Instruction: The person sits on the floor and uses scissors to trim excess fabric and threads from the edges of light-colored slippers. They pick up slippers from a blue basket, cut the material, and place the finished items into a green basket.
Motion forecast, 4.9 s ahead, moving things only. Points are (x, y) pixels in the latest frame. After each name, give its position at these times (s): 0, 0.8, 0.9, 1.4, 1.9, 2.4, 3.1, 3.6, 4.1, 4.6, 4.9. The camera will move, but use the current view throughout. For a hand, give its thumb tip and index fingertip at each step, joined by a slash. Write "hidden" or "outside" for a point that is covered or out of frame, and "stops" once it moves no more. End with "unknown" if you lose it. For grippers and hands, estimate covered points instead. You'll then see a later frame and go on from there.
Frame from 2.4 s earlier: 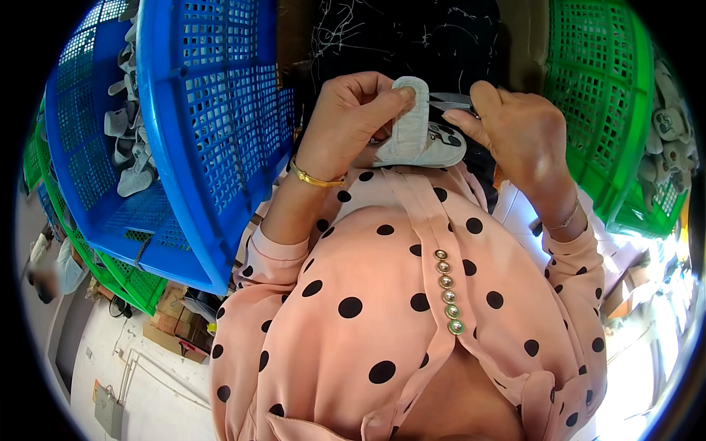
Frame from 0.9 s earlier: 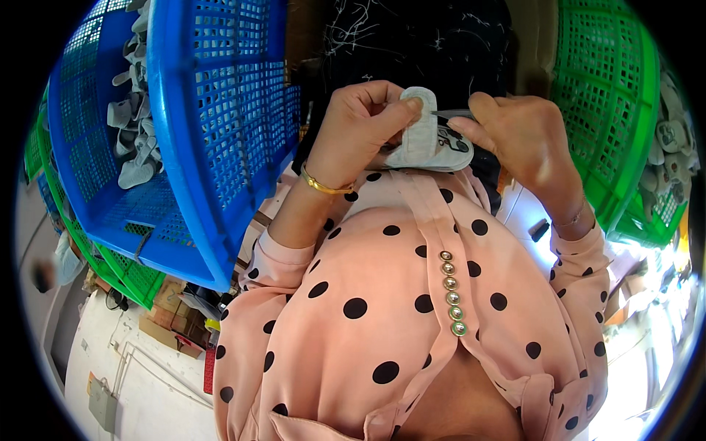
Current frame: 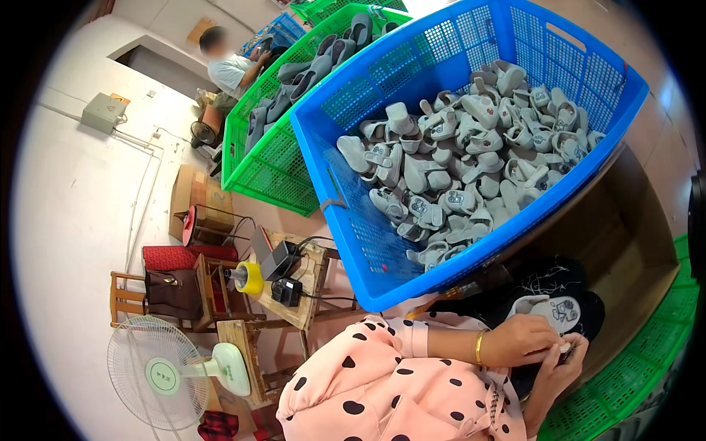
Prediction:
light-colored child's slipper with tractor print: (546, 316) (515, 358) (512, 359) (516, 353) (509, 354) (511, 353) (511, 347) (510, 355) stops
small metal thread scissors: hidden hidden hidden (560, 335) (553, 342) (546, 341) (566, 333) (561, 341) (546, 348) (541, 347) (548, 342)
left hand: (547, 355)/(558, 343) (534, 341)/(524, 339) (528, 341)/(522, 338) (537, 318)/(536, 317) (530, 329)/(524, 329) (537, 321)/(536, 323) (527, 290)/(532, 287) (542, 335)/(539, 335) (536, 332)/(530, 334) stops
right hand: (558, 344)/(567, 340) (552, 334)/(548, 335) (552, 337)/(550, 332) (553, 329)/(546, 331) (549, 343)/(559, 338) (538, 343)/(554, 354) (557, 335)/(560, 342) (549, 338)/(543, 342) (536, 350)/(550, 364) (536, 348)/(546, 362) (538, 342)/(550, 343)

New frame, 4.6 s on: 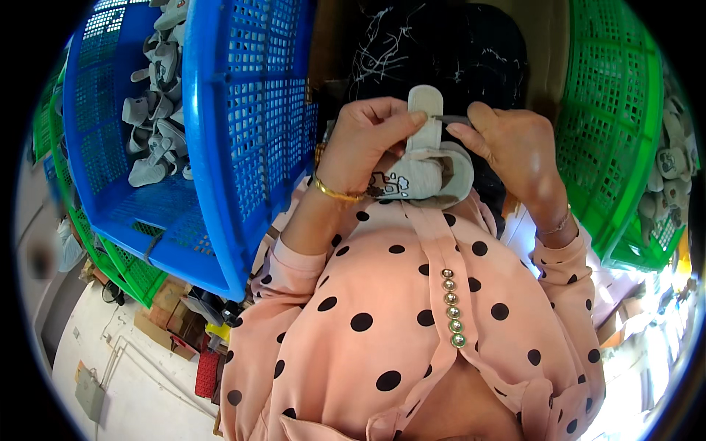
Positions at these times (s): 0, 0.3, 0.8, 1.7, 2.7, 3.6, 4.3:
light-colored child's slipper with tractor print: (425, 171) (422, 169) (425, 165) (429, 145) (420, 156) stops
small metal thread scissors: (459, 120) (459, 109) (467, 75) hidden (451, 114) (438, 114) (423, 117)
left hand: (421, 115)/(418, 128) (416, 116)/(417, 126) (424, 124)/(423, 132) (403, 107)/(407, 99) (414, 104)/(418, 100) (400, 123)/(399, 117) (396, 125)/(393, 120)
right hand: (452, 128)/(487, 132) (445, 123)/(464, 107) (470, 93)/(479, 77) (446, 95)/(442, 90) (430, 127)/(449, 123) (435, 128)/(470, 119) (432, 129)/(456, 121)

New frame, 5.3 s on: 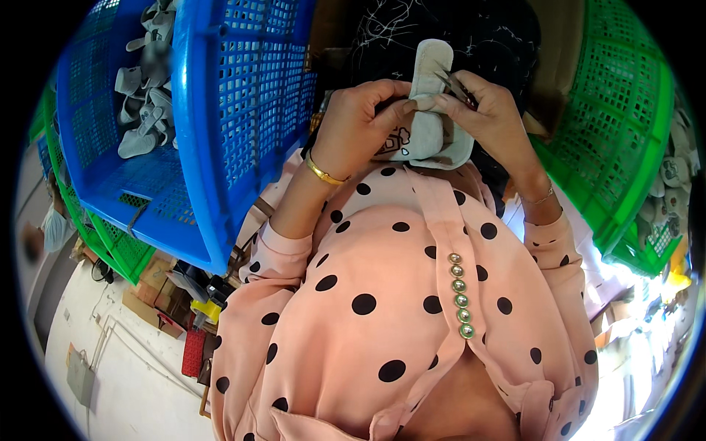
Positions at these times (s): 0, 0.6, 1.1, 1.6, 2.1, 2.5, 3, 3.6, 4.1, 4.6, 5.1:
light-colored child's slipper with tractor print: (425, 130) (421, 132) (445, 126) (450, 82) (461, 81) (435, 104) (426, 113) (472, 126) (439, 125) (418, 174) (417, 176)
small metal thread scissors: (459, 89) (453, 91) (477, 87) (503, 83) (529, 80) (485, 102) (492, 102) (503, 103) (480, 104) (459, 133) (446, 133)
left hand: (411, 106)/(409, 92) (397, 96)/(396, 94) (437, 110)/(418, 93) (425, 79)/(415, 68) (397, 88)/(391, 70) (445, 137)/(439, 101) (452, 174)/(444, 143) (457, 93)/(464, 80) (422, 90)/(422, 84) (412, 134)/(418, 130) (398, 137)/(410, 128)
right hand: (436, 102)/(446, 93) (431, 96)/(449, 97) (456, 89)/(461, 78) (486, 107)/(508, 67) (511, 82)/(522, 77) (480, 104)/(474, 83) (465, 128)/(461, 113) (491, 108)/(485, 86) (459, 108)/(464, 94) (439, 139)/(447, 131) (435, 146)/(473, 138)

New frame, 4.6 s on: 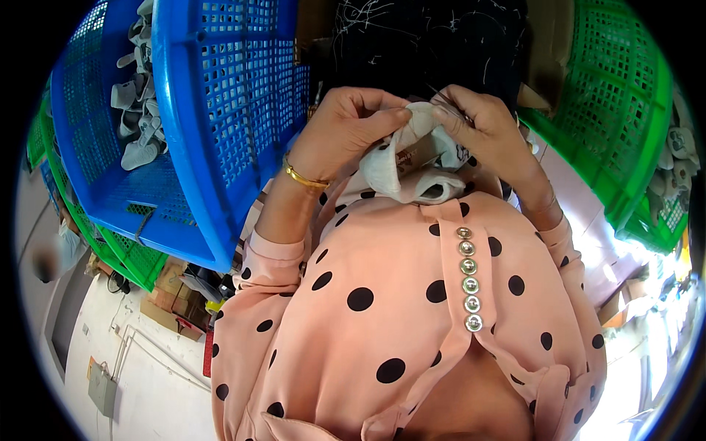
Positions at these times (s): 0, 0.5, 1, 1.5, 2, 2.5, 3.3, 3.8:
small metal thread scissors: (456, 108) (442, 109) (435, 105) (430, 108) (450, 102) (446, 95) (449, 90) (440, 108)
left hand: (406, 113)/(413, 109) (392, 117)/(404, 107) (393, 118)/(405, 108) (393, 120)/(404, 109) (399, 119)/(405, 107) (354, 80)/(354, 53) (401, 99)/(404, 103) (387, 107)/(396, 109)
right hand: (435, 116)/(444, 107) (433, 124)/(471, 112) (428, 117)/(465, 107) (426, 119)/(460, 110) (428, 113)/(435, 106) (426, 104)/(440, 102) (432, 103)/(446, 86) (424, 121)/(461, 106)

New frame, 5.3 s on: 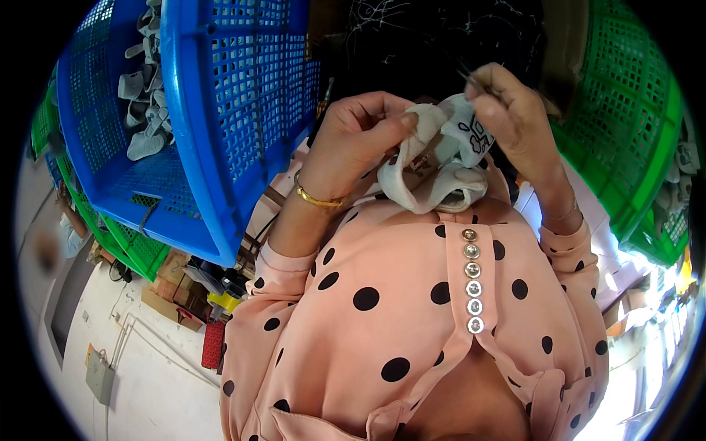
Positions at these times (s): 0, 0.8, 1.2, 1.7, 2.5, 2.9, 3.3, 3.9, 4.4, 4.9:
light-colored child's slipper with tractor print: (437, 154) (434, 105) (430, 100) (467, 52) (454, 129) (453, 130) (457, 140) stops
small metal thread scissors: (479, 85) (481, 100) (480, 110) (541, 53) (531, 134) (494, 72) (511, 102) (502, 109) (495, 95) (491, 93)
left hand: (411, 121)/(421, 114) (420, 139)/(440, 120) (391, 113)/(393, 96) (399, 52)/(390, 15) (448, 95)/(451, 83) (453, 93)/(454, 89) (465, 104)/(467, 98) (472, 103)/(469, 101) (468, 105)/(469, 101) (468, 109)/(472, 101)
right hand: (459, 106)/(467, 98) (456, 106)/(449, 119) (450, 114)/(457, 95) (506, 40)/(516, 56) (498, 131)/(500, 140) (490, 87)/(500, 78) (500, 109)/(521, 118) (515, 121)/(533, 116) (529, 109)/(528, 107) (529, 117)/(524, 114)

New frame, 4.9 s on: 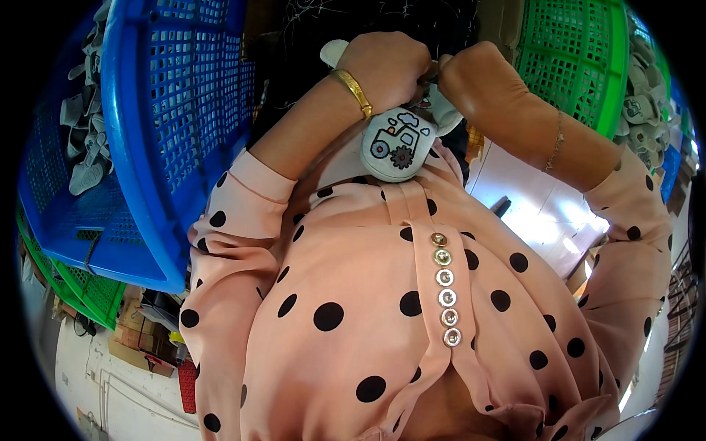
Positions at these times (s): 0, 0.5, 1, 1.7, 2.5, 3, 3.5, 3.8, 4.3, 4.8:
light-colored child's slipper with tractor print: (406, 121) (413, 127) (422, 96) (392, 77) (402, 32) (416, 1) outside outside outside (404, 60)
small metal thread scissors: (432, 73) (466, 86) (475, 79) (446, 57) (498, 66) (492, 50) (524, 38) (487, 40) (448, 48) (462, 80)
left hand: (412, 88)/(415, 81) (410, 93)/(404, 86) (414, 82)/(427, 56) (401, 82)/(399, 75) (419, 83)/(416, 56) (438, 44)/(424, 2) (460, 49)/(486, 38) (448, 52)/(477, 36) (424, 60)/(441, 40) (415, 115)/(422, 102)
right hand: (474, 91)/(469, 88) (451, 106)/(480, 99) (461, 92)/(455, 115) (427, 73)/(425, 98) (467, 64)/(475, 42) (471, 40)/(472, 22) (497, 29)/(476, 10) (463, 28)/(443, 28) (439, 44)/(416, 51) (457, 95)/(490, 101)

